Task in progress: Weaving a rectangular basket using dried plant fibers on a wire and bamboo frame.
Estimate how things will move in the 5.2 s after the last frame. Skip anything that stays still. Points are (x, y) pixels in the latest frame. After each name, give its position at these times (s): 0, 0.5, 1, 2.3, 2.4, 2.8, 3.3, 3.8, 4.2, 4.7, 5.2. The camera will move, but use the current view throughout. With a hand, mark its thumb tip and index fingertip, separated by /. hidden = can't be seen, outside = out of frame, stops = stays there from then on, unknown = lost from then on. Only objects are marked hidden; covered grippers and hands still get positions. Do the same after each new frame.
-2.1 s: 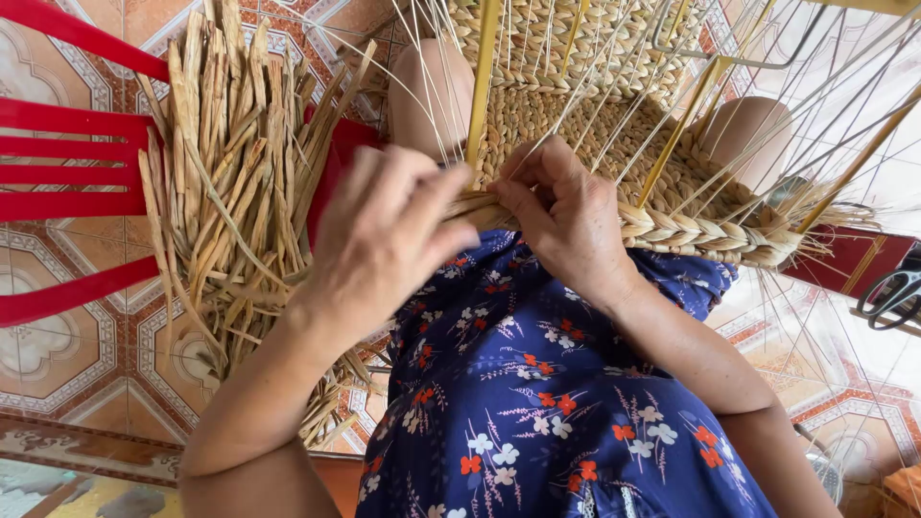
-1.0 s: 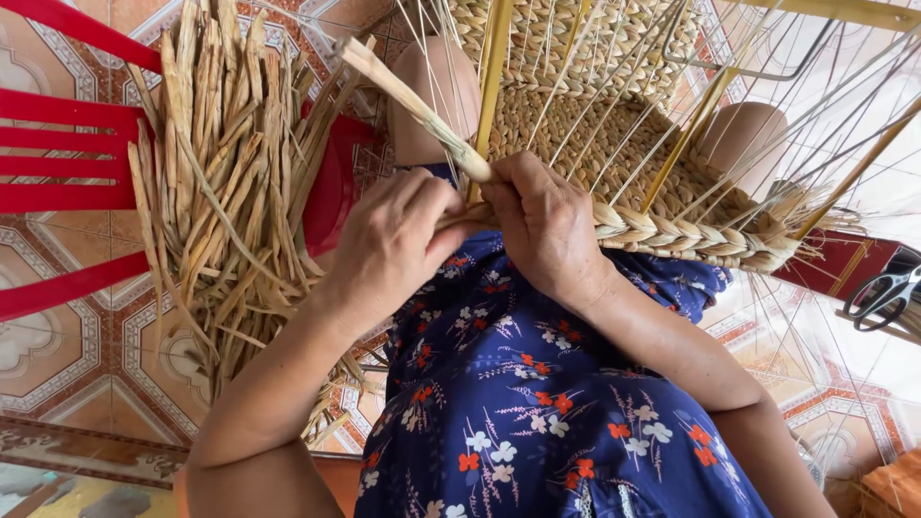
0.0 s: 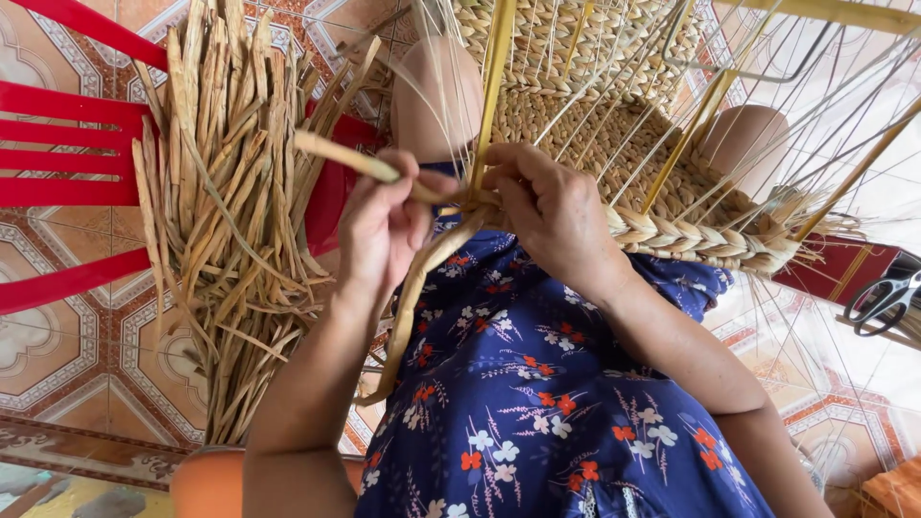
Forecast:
woven basket on yellow wire frame: (655, 150) (638, 156) (659, 162) (574, 128) (585, 126) (577, 117) (560, 119) (561, 117) (587, 119) (573, 122) (570, 116)
long thick dried fiber strand: (407, 302) (452, 235) (257, 196) (711, 373) (710, 378) (713, 380) (624, 337) (628, 230) (597, 129) (577, 119) (574, 94)
left hand: (400, 179)/(410, 174) (478, 292)/(455, 179) (463, 185)/(461, 168) (391, 142)/(373, 96) (391, 147)/(373, 98) (385, 128)/(356, 82) (715, 207)/(720, 200) (771, 239)/(776, 229) (693, 200)/(717, 167) (724, 284)/(716, 210) (677, 191)/(704, 164)
right hand: (505, 177)/(492, 155) (503, 183)/(488, 135) (493, 197)/(500, 144) (758, 211)/(770, 179) (755, 213)/(774, 182) (753, 209)/(760, 188) (743, 197)/(752, 186) (746, 198)/(737, 197) (735, 213)/(737, 196) (737, 187)/(745, 177) (716, 197)/(723, 185)

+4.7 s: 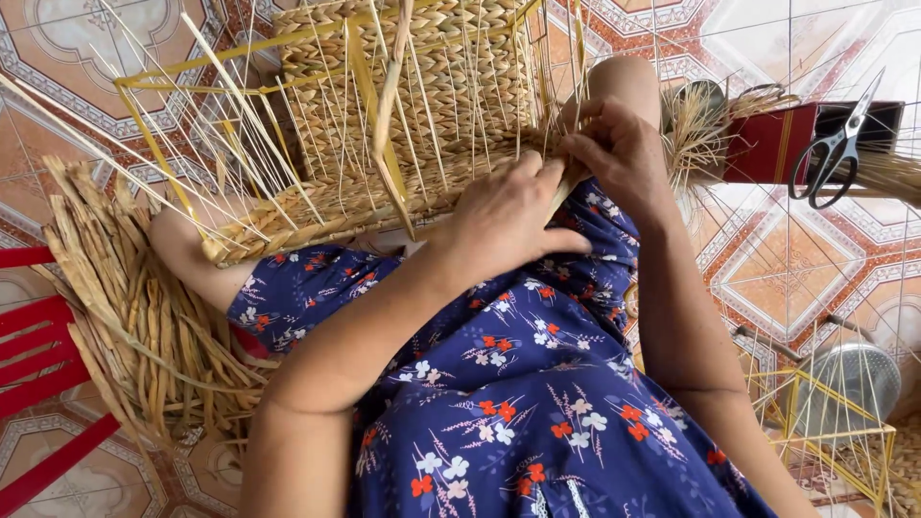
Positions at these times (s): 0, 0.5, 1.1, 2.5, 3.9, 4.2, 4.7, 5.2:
woven basket on yellow wire frame: (381, 155) (376, 152) (387, 148) (420, 135) (442, 132) (433, 133) (375, 149) (375, 149)
thin dried fiber strand: (147, 351) (147, 351) (147, 351) (159, 396) (148, 367) (58, 296) (359, 289) (384, 340)
long thick dried fiber strand: (383, 151) (366, 132) (372, 154) (452, 275) (466, 274) (461, 282) (432, 273) (432, 273)
left hand: (584, 241)/(548, 173) (506, 171)/(526, 131) (556, 149)/(551, 147) (105, 315)/(100, 302) (71, 291)/(67, 299) (72, 295)/(80, 297) (361, 363)/(361, 362) (322, 234)/(354, 197)
right hand: (575, 133)/(579, 120) (553, 156)/(552, 142) (569, 142)/(569, 140) (558, 144)/(555, 127) (578, 144)/(573, 137) (584, 145)/(579, 133) (367, 294)/(350, 245) (388, 311)/(380, 326)

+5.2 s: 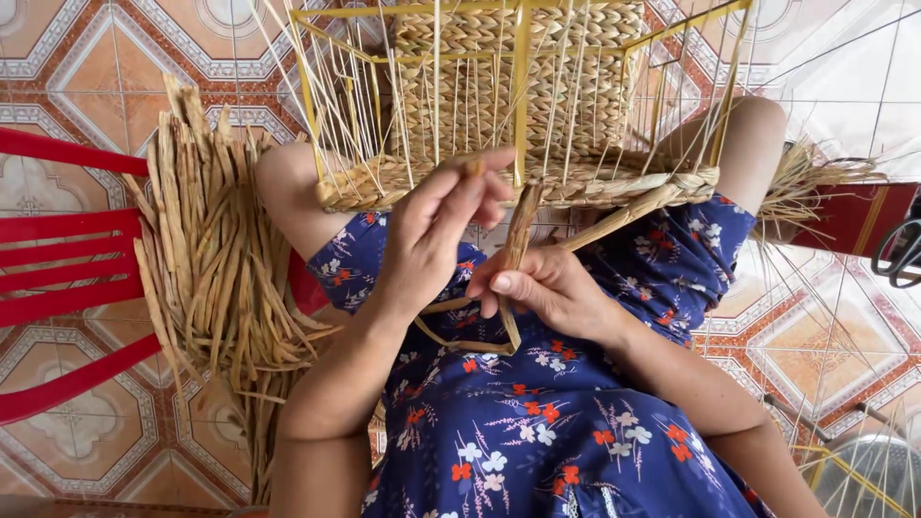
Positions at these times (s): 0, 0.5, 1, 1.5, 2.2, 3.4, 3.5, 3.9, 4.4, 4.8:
woven basket on yellow wire frame: (518, 118) (518, 118) (518, 118) (518, 118) (496, 136) (494, 125) (493, 125) (497, 124) (490, 125) (488, 125)
thin dried fiber strand: (507, 295) (513, 293) (509, 293) (510, 302) (363, 280) (439, 273) (472, 262) hidden hidden hidden
long thick dried fiber strand: (590, 235) (590, 235) (590, 235) (590, 235) (546, 257) (487, 205) (488, 202) (445, 217) (420, 225) (441, 218)
left hand: (472, 183)/(502, 157) (505, 194)/(556, 166) (493, 192)/(532, 157) (518, 214)/(548, 185) (502, 255)/(540, 217) (646, 215)/(652, 145) (631, 239)/(657, 155) (589, 191)/(587, 182) (585, 147)/(572, 164) (597, 175)/(591, 187)
right hand: (497, 275)/(476, 291) (501, 262)/(490, 285) (498, 264)/(480, 278) (491, 267)/(492, 255) (680, 173)/(692, 150) (663, 143)/(671, 142) (659, 144)/(665, 141) (634, 189)/(638, 159) (627, 178)/(632, 164) (644, 163)/(647, 151)

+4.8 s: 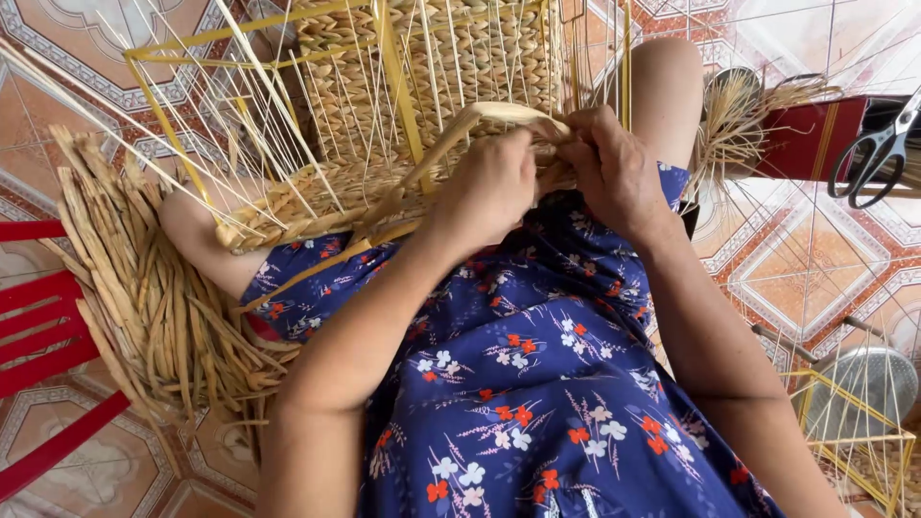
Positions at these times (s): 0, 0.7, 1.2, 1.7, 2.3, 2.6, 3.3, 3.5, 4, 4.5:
left hand: (529, 158)/(527, 170) (513, 172)/(467, 99) (568, 235)/(529, 168) (504, 166)/(513, 166) (531, 204)/(512, 190) (528, 136)/(529, 134) (501, 225)/(504, 194) (526, 188)/(490, 124) (453, 177)/(451, 171) (432, 302)/(446, 300)
right hand: (572, 139)/(573, 126) (551, 147)/(541, 142) (547, 137)/(552, 126) (546, 183)/(529, 135) (531, 149)/(534, 136) (553, 147)/(553, 130) (526, 160)/(525, 153) (523, 162)/(517, 150) (528, 162)/(517, 150) (524, 153)/(537, 145)

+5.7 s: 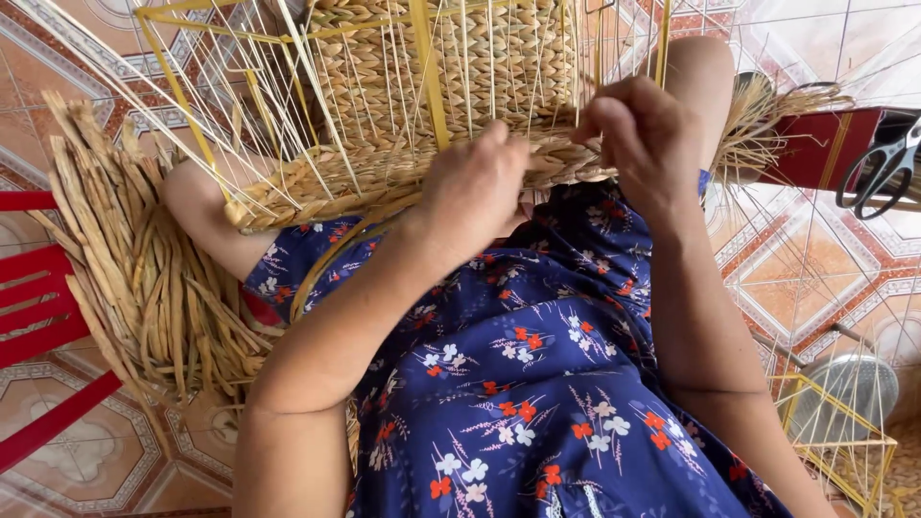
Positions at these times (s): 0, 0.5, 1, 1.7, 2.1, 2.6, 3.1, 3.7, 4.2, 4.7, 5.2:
left hand: (511, 167)/(510, 163) (519, 161)/(493, 169) (523, 137)/(516, 124) (511, 207)/(484, 173) (450, 201)/(431, 203) (486, 147)/(500, 150) (515, 179)/(513, 173) (459, 176)/(447, 162) (342, 259)/(316, 247) (475, 187)/(487, 171) (474, 157)/(477, 126)
right hand: (582, 114)/(580, 114) (532, 145)/(538, 134) (549, 132)/(547, 128) (524, 133)/(529, 120) (512, 182)/(495, 150) (513, 146)/(513, 138) (503, 147)/(503, 152) (503, 155)/(506, 143) (504, 139)/(511, 131) (539, 147)/(533, 132) (502, 149)/(507, 133)

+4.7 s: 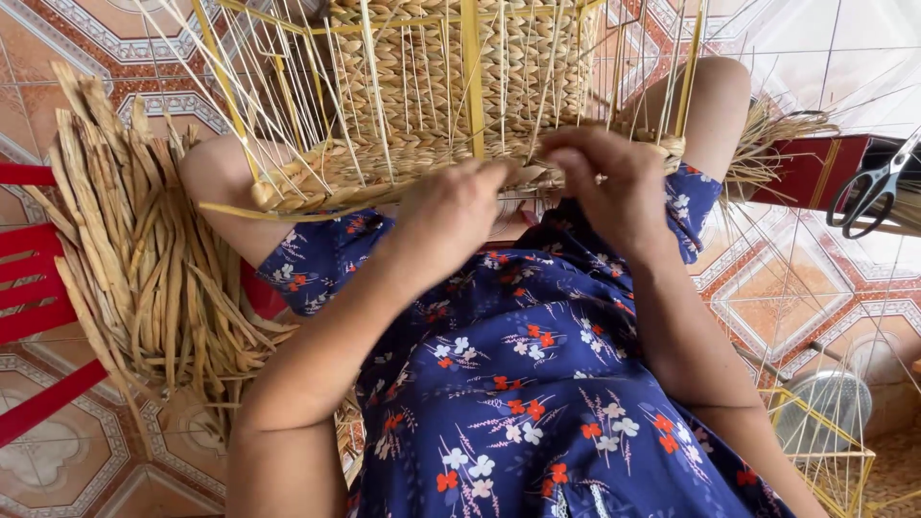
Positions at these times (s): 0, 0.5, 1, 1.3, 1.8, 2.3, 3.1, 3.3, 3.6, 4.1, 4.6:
woven basket on yellow wire frame: (472, 107) (476, 111) (473, 114) (474, 113) (472, 113) (475, 116) (478, 115) (487, 116) (475, 111) (493, 112) (517, 105)
left hand: (495, 188)/(507, 173) (497, 158)/(499, 130) (512, 184)/(505, 137) (425, 196)/(416, 190) (468, 189)/(454, 188) (488, 178)/(481, 151) (455, 136)/(462, 138) (448, 175)/(458, 180) (438, 155)/(449, 155) (367, 214)/(372, 196) (133, 267)/(120, 250)
right hand: (562, 153)/(557, 138) (523, 153)/(529, 138) (514, 160)/(510, 158) (510, 159)/(513, 153) (480, 189)/(482, 153) (497, 158)/(520, 124) (492, 158)/(487, 148) (598, 130)/(584, 114) (680, 112)/(693, 73) (711, 107)/(716, 85) (732, 97)/(744, 69)

